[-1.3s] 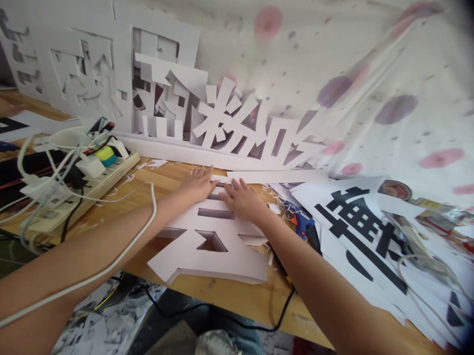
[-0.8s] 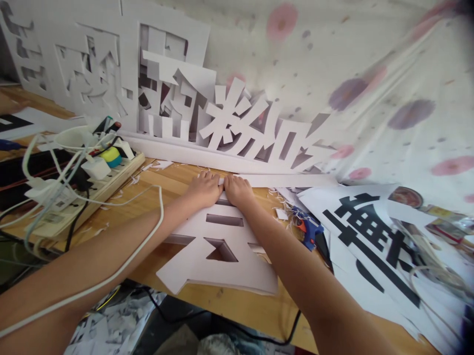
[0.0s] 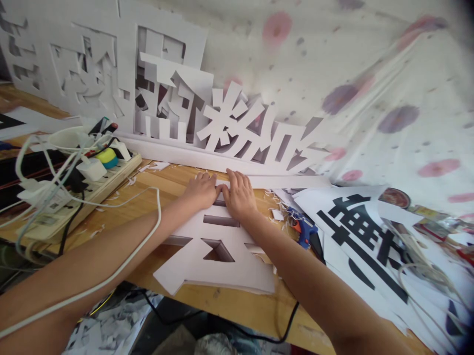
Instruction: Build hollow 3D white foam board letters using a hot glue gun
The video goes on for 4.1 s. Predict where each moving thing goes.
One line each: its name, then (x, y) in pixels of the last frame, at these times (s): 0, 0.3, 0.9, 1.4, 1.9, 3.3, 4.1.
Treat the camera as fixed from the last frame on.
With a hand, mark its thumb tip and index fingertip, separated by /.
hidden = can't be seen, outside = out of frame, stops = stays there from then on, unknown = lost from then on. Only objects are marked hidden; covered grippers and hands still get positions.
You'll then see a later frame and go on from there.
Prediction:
left hand: (222, 186)/(215, 176) (222, 186)/(215, 177) (222, 185)/(215, 176) (221, 185)/(214, 177) (213, 175)/(211, 179) (219, 182)/(213, 180) (240, 198)/(239, 190)
right hand: (226, 183)/(229, 169) (232, 190)/(237, 171) (244, 203)/(248, 184) (231, 182)/(230, 172) (228, 193)/(222, 188) (273, 251)/(266, 230) (303, 236)/(305, 234)

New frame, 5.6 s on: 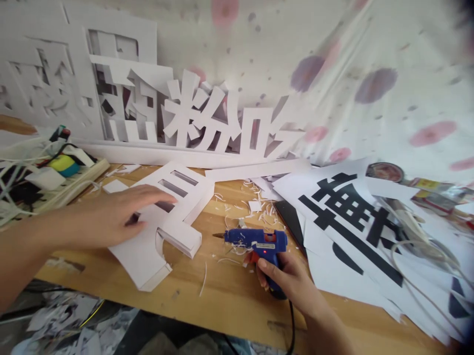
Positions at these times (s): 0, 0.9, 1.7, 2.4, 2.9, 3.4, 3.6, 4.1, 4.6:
white hollow foam board character with slots and a triangular hole: (156, 212) (145, 212) (144, 212) (143, 213) (136, 214) stops
blue hot glue gun: (259, 245) (241, 253) (240, 251) (242, 247) (230, 243) (225, 236) (224, 239) (220, 239) (215, 235)
left hand: (144, 223)/(174, 206) (168, 238)/(193, 227) (170, 240)/(185, 225) (168, 241)/(186, 226) (149, 264)/(170, 245) (162, 267)/(156, 235) (159, 269)/(152, 239) (159, 269)/(147, 256) (156, 269)/(145, 258)
right hand: (258, 258)/(252, 258) (238, 266)/(231, 260) (236, 264)/(235, 267) (238, 260)/(234, 256) (230, 256)/(229, 260) (226, 247)/(225, 257) (225, 252)/(227, 262) (221, 250)/(225, 258) (215, 244)/(218, 251)

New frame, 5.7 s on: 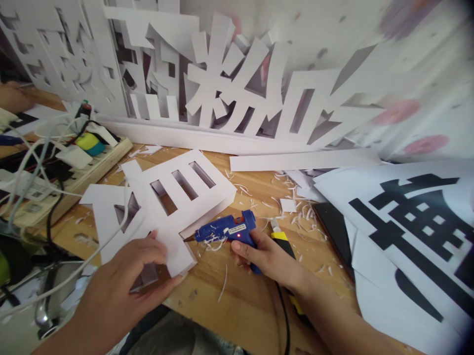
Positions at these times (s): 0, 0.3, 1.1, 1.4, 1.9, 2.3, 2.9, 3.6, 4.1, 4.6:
blue hot glue gun: (233, 232) (277, 217) (316, 207) (310, 200) (311, 209) stops
left hand: (175, 273)/(164, 262) (169, 268)/(173, 259) (181, 257)/(181, 259) (203, 251)/(201, 251) (200, 250)/(201, 251) (198, 250)/(202, 247) (187, 286)/(207, 251) (181, 290)/(204, 251) (178, 289)/(204, 252) (177, 291)/(204, 254)
right hand: (232, 242)/(235, 249) (270, 231)/(270, 240) (303, 213)/(309, 211) (298, 208)/(305, 210) (264, 252)/(252, 243) (230, 266)/(197, 246) (228, 271)/(203, 246) (224, 261)/(219, 247) (234, 237)/(234, 246) (232, 233)/(224, 228)

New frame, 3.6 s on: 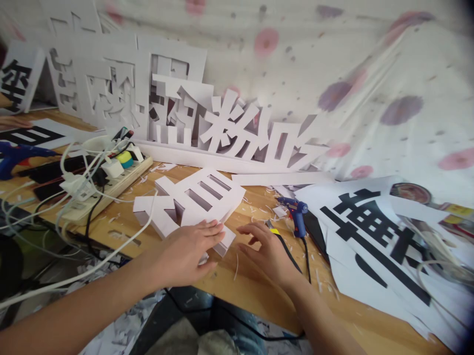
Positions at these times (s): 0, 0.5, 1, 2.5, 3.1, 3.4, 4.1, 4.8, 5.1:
white hollow foam board character with slots and a triangular hole: (191, 206) (191, 205) (189, 206) (188, 205) (188, 205) (187, 206) (202, 202) (205, 206) (206, 206)
left hand: (212, 261)/(225, 235) (210, 259)/(226, 236) (210, 260)/(226, 237) (210, 261)/(226, 234) (205, 259)/(224, 232) (195, 231)/(221, 214) (229, 211)/(240, 198) (199, 238)/(208, 221) (200, 236)/(206, 222)
right hand: (240, 242)/(236, 232) (246, 225)/(246, 233) (245, 221)/(238, 220) (225, 223)/(221, 229) (229, 220)/(224, 227) (214, 253)/(220, 224) (242, 228)/(237, 211) (247, 227)/(242, 203) (257, 225)/(258, 203)

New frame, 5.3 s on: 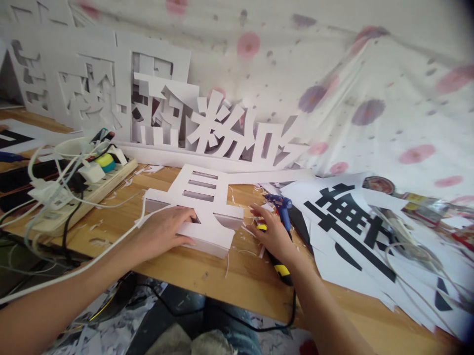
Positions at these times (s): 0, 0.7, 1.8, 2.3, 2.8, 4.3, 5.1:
blue hot glue gun: (281, 205) (281, 205) (281, 204) (291, 215) (232, 251) (215, 251) (221, 249)
left hand: (191, 236)/(195, 223) (214, 226)/(209, 214) unknown
right hand: (250, 224)/(250, 206) (289, 228)/(289, 230) (271, 208)/(276, 209) (279, 221)/(275, 220) (226, 260)/(227, 257) (208, 259)/(212, 259) (214, 257)/(216, 256)

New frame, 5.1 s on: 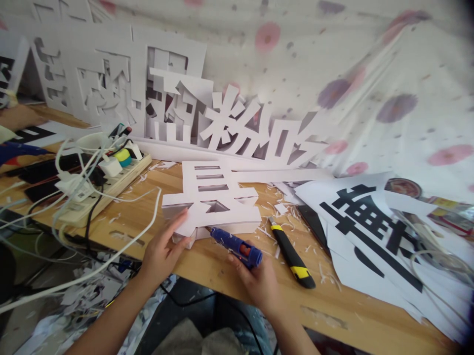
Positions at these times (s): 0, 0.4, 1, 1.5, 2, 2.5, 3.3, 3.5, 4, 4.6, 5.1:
blue hot glue gun: (238, 247) (243, 247) (251, 248) (257, 246) (264, 246) (272, 247) (282, 248) (285, 248) (292, 248) (295, 247) (314, 245)
right hand: (230, 255)/(231, 253) (235, 254)/(236, 252) (242, 253)/(243, 249) (249, 252)/(249, 250) (256, 251)/(256, 249) (262, 252)/(263, 250) (273, 251)/(273, 248) (275, 251)/(275, 246) (281, 250)/(279, 249) (284, 250)/(281, 249) (299, 245)/(296, 252)

